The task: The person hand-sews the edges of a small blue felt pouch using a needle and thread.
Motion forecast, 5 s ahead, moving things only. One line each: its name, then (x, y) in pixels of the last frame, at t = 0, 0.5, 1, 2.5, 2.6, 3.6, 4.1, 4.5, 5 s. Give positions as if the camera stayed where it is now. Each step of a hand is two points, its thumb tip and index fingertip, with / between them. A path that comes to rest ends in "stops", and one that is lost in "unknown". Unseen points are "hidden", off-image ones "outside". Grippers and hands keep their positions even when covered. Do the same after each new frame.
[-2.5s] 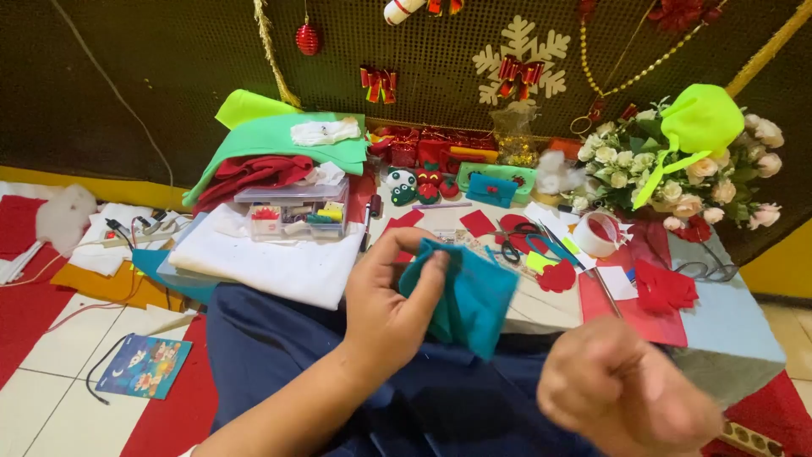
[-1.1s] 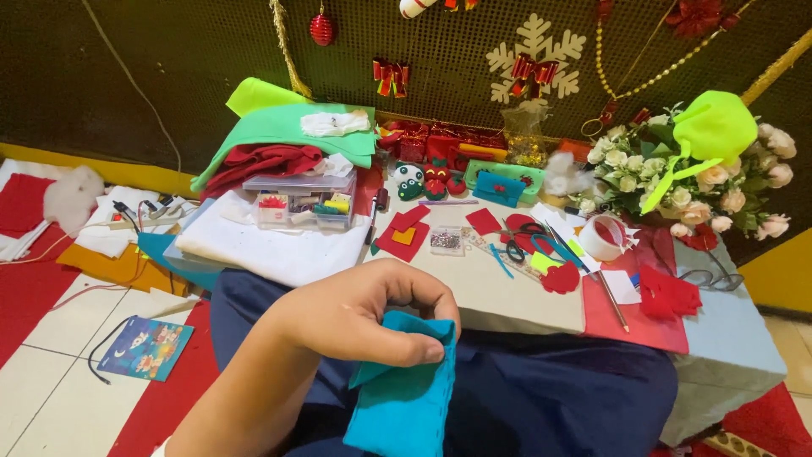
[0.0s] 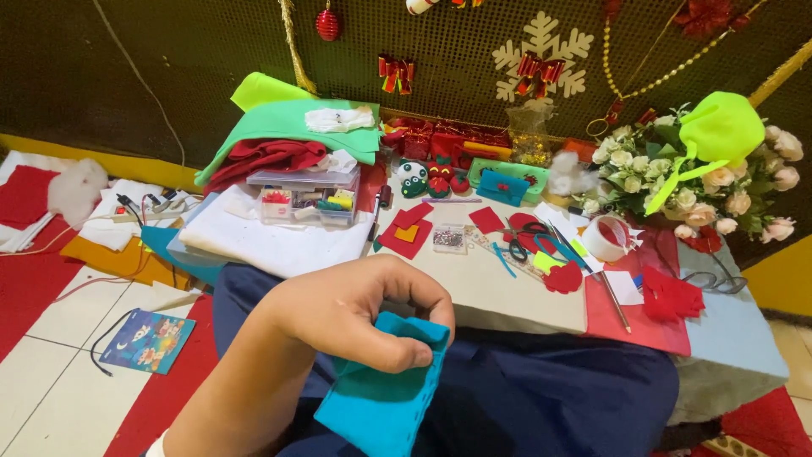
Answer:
blue felt pouch: (384, 394) (365, 399) (417, 349) (501, 331) (496, 333) (494, 342) (492, 339) (495, 337) (493, 356)
left hand: (413, 359)/(422, 356) (398, 365)/(412, 367) (472, 300)/(519, 306) (476, 321)/(473, 307) (477, 322)/(471, 309) (483, 342)/(482, 289) (486, 357)/(489, 301) (496, 369)/(495, 303) (500, 386)/(479, 361)

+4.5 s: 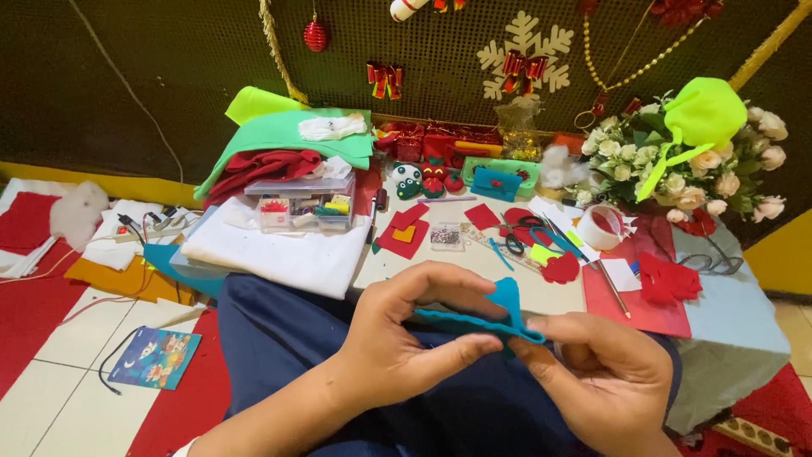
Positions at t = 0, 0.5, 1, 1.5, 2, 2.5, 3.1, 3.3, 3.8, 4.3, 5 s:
blue felt pouch: (488, 322) (488, 340) (489, 346) (487, 339) (488, 342) stops
left hand: (490, 350)/(485, 287) (494, 366)/(472, 342) (493, 375)/(473, 353) (490, 357)/(477, 333) (491, 360)/(477, 336) (491, 363)/(478, 338) (491, 363)/(477, 340) (493, 364)/(479, 340) (494, 369)/(489, 331) stops
right hand: (526, 357)/(534, 331) (526, 369)/(540, 343) (523, 372)/(542, 349) (523, 373)/(537, 348) (525, 375)/(538, 351) (524, 380)/(538, 354) (524, 378)/(538, 353) (525, 379)/(538, 354) (520, 372)/(539, 351) (517, 379)/(535, 357) (518, 375)/(535, 356)

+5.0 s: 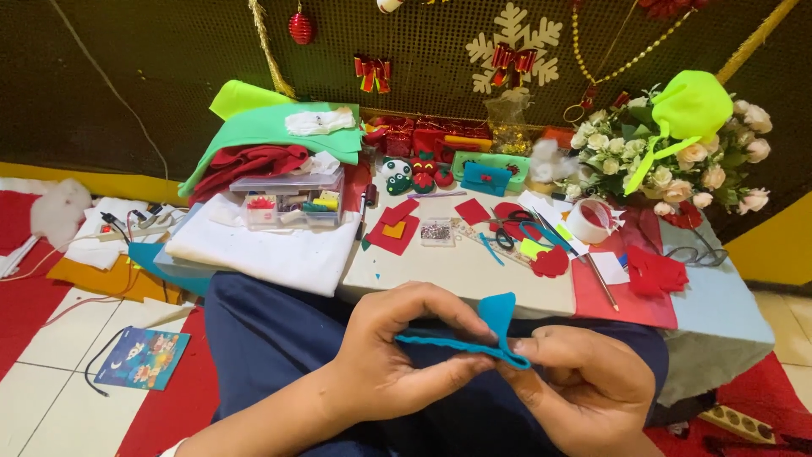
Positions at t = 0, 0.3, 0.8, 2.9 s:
blue felt pouch: (475, 343) (475, 341) (477, 311) (548, 288)
left hand: (478, 365)/(474, 332) (480, 364)/(475, 321) (470, 348)/(473, 348) unknown
right hand: (504, 370)/(521, 351) (509, 370)/(525, 352) (538, 379)/(544, 321) (623, 314)/(635, 324)

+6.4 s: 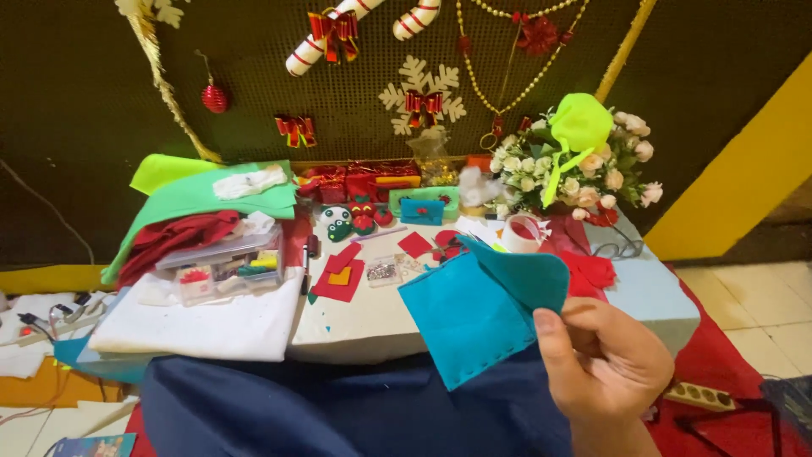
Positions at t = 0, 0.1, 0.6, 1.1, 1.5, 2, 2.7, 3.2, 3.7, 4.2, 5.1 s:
blue felt pouch: (480, 307) (469, 306) (428, 332) (395, 363) (404, 378) (403, 381) (400, 344) (396, 374) (381, 372) (383, 374) (418, 385)
right hand: (543, 320)/(555, 327) (534, 318)/(542, 320) (488, 368)/(496, 343) (533, 410)/(555, 387) (460, 408)/(523, 420) (458, 397)/(520, 413) (462, 412)/(519, 427) (471, 433)/(448, 421) (444, 437)/(447, 402) (450, 439)/(448, 415) (473, 400)/(471, 379)

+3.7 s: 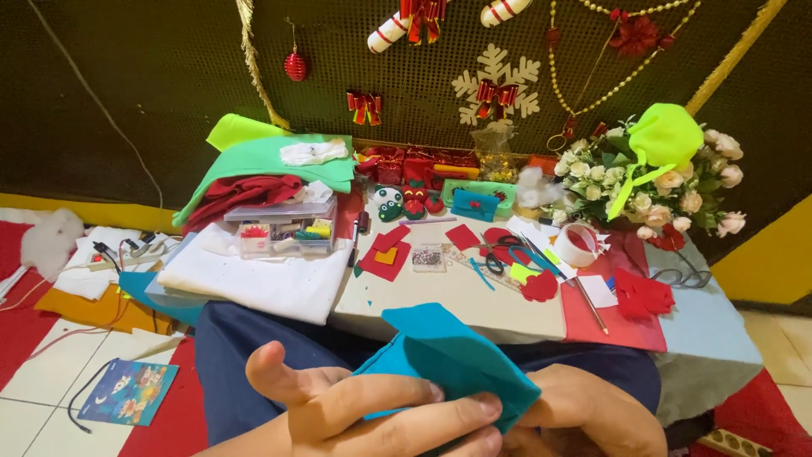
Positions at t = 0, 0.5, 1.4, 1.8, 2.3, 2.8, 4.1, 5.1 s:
blue felt pouch: (450, 362) (450, 364) (482, 382) (467, 425) (476, 423) (465, 424) (465, 390) (492, 408)
left hand: (484, 412)/(508, 407) (486, 404)/(515, 413) (478, 401)/(479, 383) (470, 398)/(480, 389) (469, 416)/(479, 390) (464, 415)/(470, 401) (478, 428)/(490, 416) (475, 441)/(499, 437)
right hand: (504, 439)/(513, 404) (508, 441)/(510, 418) (529, 408)/(536, 387) (536, 403)/(532, 395) (542, 415)/(535, 396) (528, 417)/(530, 405) outside outside/(617, 455)

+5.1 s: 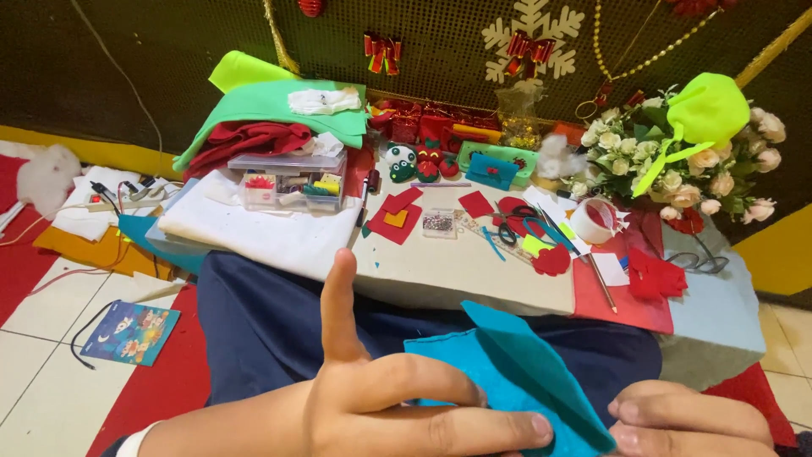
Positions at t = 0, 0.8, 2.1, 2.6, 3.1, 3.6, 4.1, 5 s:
blue felt pouch: (514, 378) (520, 387) (486, 416) (486, 412) (480, 420) (478, 421) (482, 422) (499, 414)
sewing needle with thread: hidden hidden hidden (527, 390) (534, 402) (535, 405) (540, 410) (548, 419)
left hand: (510, 416)/(538, 414) (496, 426)/(522, 434) (501, 427)/(505, 384) (497, 406)/(502, 389) (499, 420)/(511, 401) (498, 420)/(510, 401) (505, 427)/(515, 411) (511, 434)/(499, 413)
right hand: (630, 450)/(634, 430) (575, 433)/(590, 438) (539, 411)/(543, 407) (547, 396)/(552, 381) (546, 408)/(550, 400) (543, 408)/(546, 403) (543, 418)/(547, 413) (559, 438)/(620, 402)

